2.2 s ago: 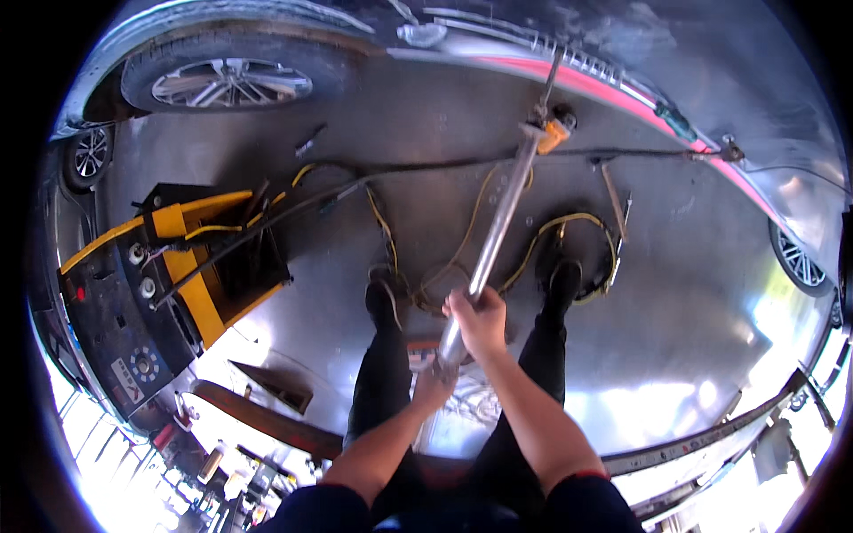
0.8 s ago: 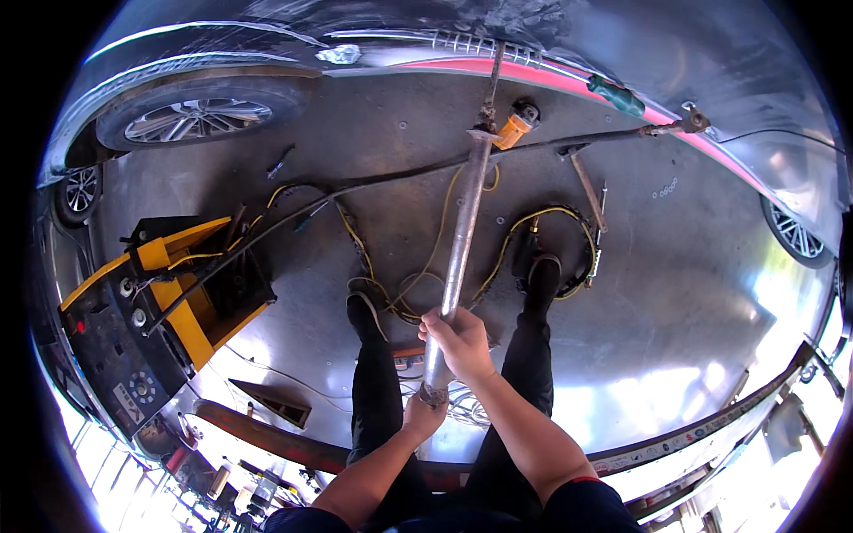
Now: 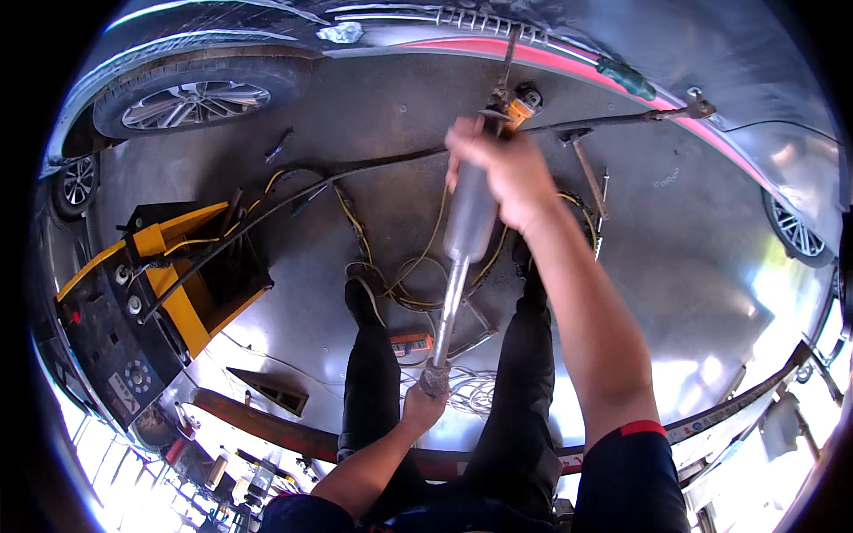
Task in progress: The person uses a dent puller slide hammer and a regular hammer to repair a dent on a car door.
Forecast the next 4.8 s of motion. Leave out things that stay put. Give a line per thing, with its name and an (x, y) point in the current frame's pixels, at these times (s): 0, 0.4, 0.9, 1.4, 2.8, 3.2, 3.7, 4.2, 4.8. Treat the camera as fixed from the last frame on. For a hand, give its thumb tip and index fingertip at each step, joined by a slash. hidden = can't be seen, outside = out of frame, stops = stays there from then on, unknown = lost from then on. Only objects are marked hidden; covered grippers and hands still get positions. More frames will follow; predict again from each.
steel slide hammer dent puller: (471, 220) (466, 304) (478, 234) (476, 229) (466, 228) (458, 227) (450, 226) (410, 227) (421, 229)
left hand: (445, 389)/(441, 383) (448, 437)/(441, 433) (465, 392)/(456, 387) (455, 402)/(448, 392) (447, 388)/(439, 388) (439, 391)/(434, 388) (421, 397)/(422, 382) (431, 264)/(433, 262) (436, 299)/(435, 299)
right hand: (445, 160)/(449, 158) (430, 368)/(436, 371) (443, 314)/(445, 315) (454, 190)/(455, 206) (424, 310)/(426, 311) (441, 194)/(445, 205) (415, 315)/(415, 307) (423, 347)/(419, 315) (608, 247)/(608, 244)

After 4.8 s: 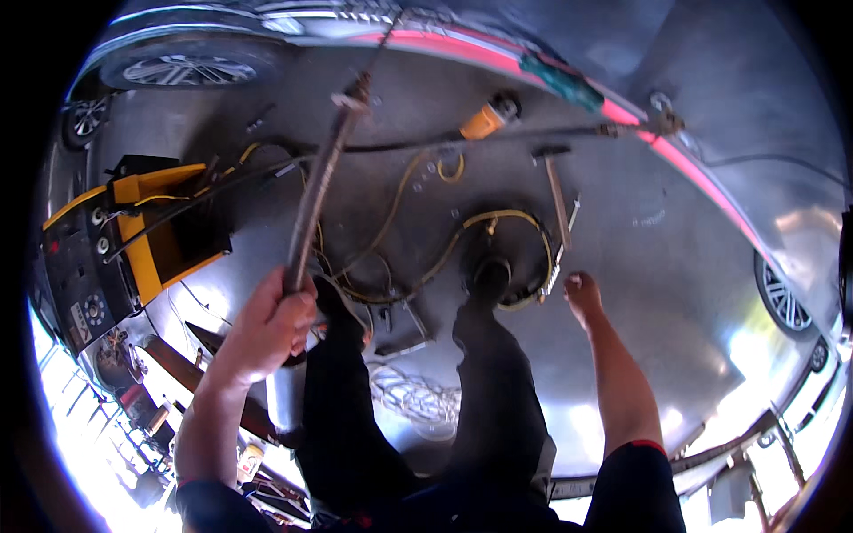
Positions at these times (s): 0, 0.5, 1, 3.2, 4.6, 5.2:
steel slide hammer dent puller: (305, 227) (329, 193) (368, 182) (376, 198) (363, 180) (373, 179)
wooden-handled body hammer: (554, 184) (554, 181) (555, 206) (491, 43) (484, 71) (528, 81)
left hand: (307, 298)/(307, 298) (324, 276)/(324, 276) (359, 262)/(360, 258) (359, 261)/(362, 245) stops
right hand: (563, 279)/(565, 275) (548, 222)/(566, 206) (553, 229)/(558, 235) (484, 80)/(498, 76) (495, 106)/(514, 109) (526, 111)/(535, 103)

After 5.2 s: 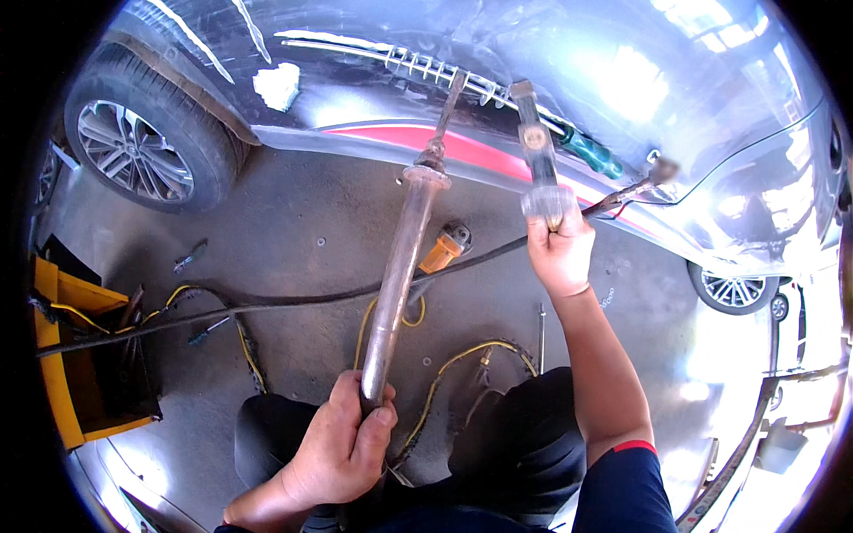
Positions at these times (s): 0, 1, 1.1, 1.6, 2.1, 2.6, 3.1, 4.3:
wooden-handled body hammer: (544, 171) (554, 176) (563, 179) (561, 181) (549, 195) (536, 170) (555, 184) (522, 182)
right hand: (534, 208)/(542, 197) (539, 211)/(543, 205) (541, 212)/(544, 206) (541, 201)/(546, 195) (536, 203)/(547, 198) (520, 203)/(540, 197) (494, 232)/(499, 231) (466, 214)/(474, 217)

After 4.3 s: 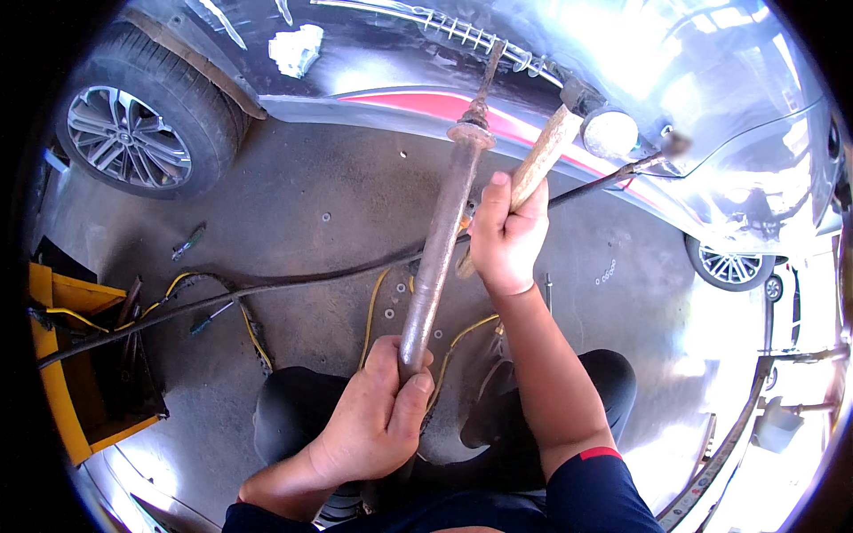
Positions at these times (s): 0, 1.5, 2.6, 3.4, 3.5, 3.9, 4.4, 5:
steel slide hammer dent puller: (431, 277) (429, 269) (417, 256) (377, 254) (365, 252) (380, 252) (404, 260) (398, 259)
wooden-handled body hammer: (549, 149) (545, 138) (554, 141) (371, 311) (373, 319) (373, 312) (394, 334) (394, 334)
left hand: (423, 378)/(423, 361) (423, 382)/(418, 366) (421, 381)/(420, 364) (414, 381)/(402, 374) (410, 383)/(393, 376) (416, 385)/(411, 381) (418, 379)/(417, 388) (416, 369)/(414, 379)
right hand: (494, 179)/(501, 182) (496, 173)/(508, 176) (491, 168)/(510, 172) (381, 335)/(387, 326) (383, 339)/(389, 328) (381, 337)/(386, 323) (585, 105)/(542, 109) (583, 100)/(553, 110)

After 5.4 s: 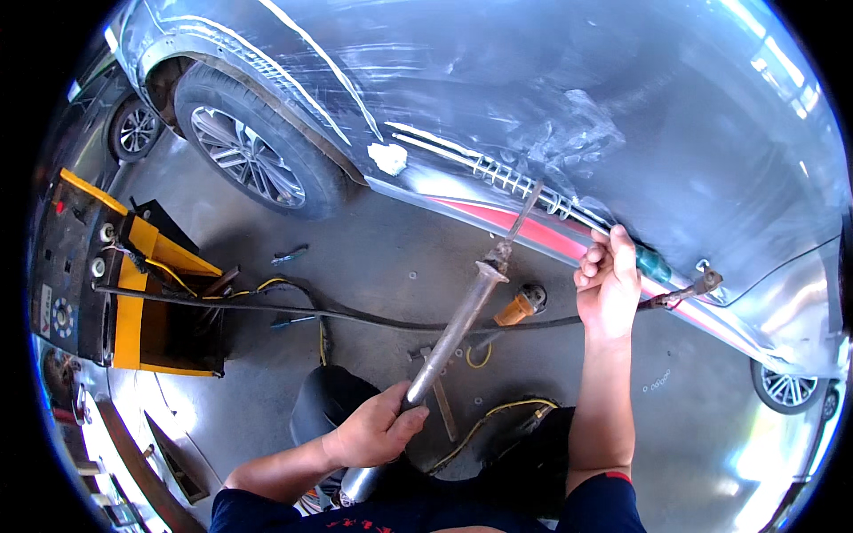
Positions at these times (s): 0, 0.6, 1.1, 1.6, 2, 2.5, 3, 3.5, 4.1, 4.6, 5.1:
steel slide hammer dent puller: (446, 344) (407, 327) (407, 326) (399, 336) (397, 349) (396, 360) (369, 384) (355, 385) (368, 371) (457, 391) (585, 476)
long green-handled screwdriver: (640, 256) (639, 255) (639, 253) (629, 255) (619, 254) stops
left hand: (426, 409)/(419, 413) (392, 396)/(387, 401) (393, 390)/(390, 394) (384, 402)/(384, 408) (386, 409)/(392, 414) (337, 502)/(333, 465) (326, 532)/(325, 519) (311, 527)/(313, 516) (315, 521)/(315, 509) (318, 470)/(316, 452) (425, 244)/(444, 242)
right hand: (623, 227)/(598, 236) (625, 228)/(606, 239) (626, 229)/(607, 239) (620, 234)/(592, 237) (610, 234)/(591, 235) (329, 424)/(341, 427) (310, 450)/(305, 404) (291, 433)/(293, 421) (301, 426)/(303, 416) (314, 436)/(311, 447) (559, 422)/(539, 441)

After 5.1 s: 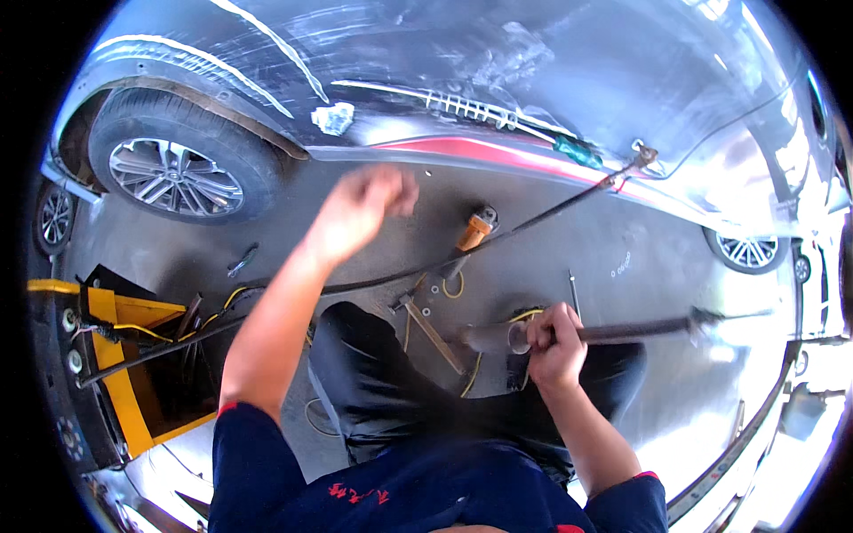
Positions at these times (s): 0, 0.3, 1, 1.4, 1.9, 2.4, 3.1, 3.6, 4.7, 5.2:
steel slide hammer dent puller: (606, 333) (535, 313) (606, 311) stops
long green-handled screwdriver: (562, 144) (562, 144) (562, 144) (569, 146) (588, 153) (583, 153) (583, 155) (569, 150) stops
ground clamp with black cable: (629, 167) (629, 167) (629, 167) (629, 167) (629, 167) (629, 167) (629, 167) (629, 167) (614, 163) (608, 160)
left hand: (395, 184)/(407, 181) (417, 87)/(436, 115) (407, 88)/(425, 108) (409, 88)/(439, 110) (486, 103)/(490, 117) (474, 111)/(472, 117) (465, 107)/(458, 119) (464, 106)/(461, 114) (563, 146)/(555, 146) (570, 155)/(560, 155)
right hand: (560, 304)/(550, 327) (503, 324)/(500, 337) (497, 289)/(497, 298) (584, 141)/(570, 150) (596, 149)/(582, 147) (590, 149)/(575, 148) (593, 156)/(577, 152) (584, 151)/(565, 150) (575, 190)/(572, 184) (578, 190)/(570, 182)

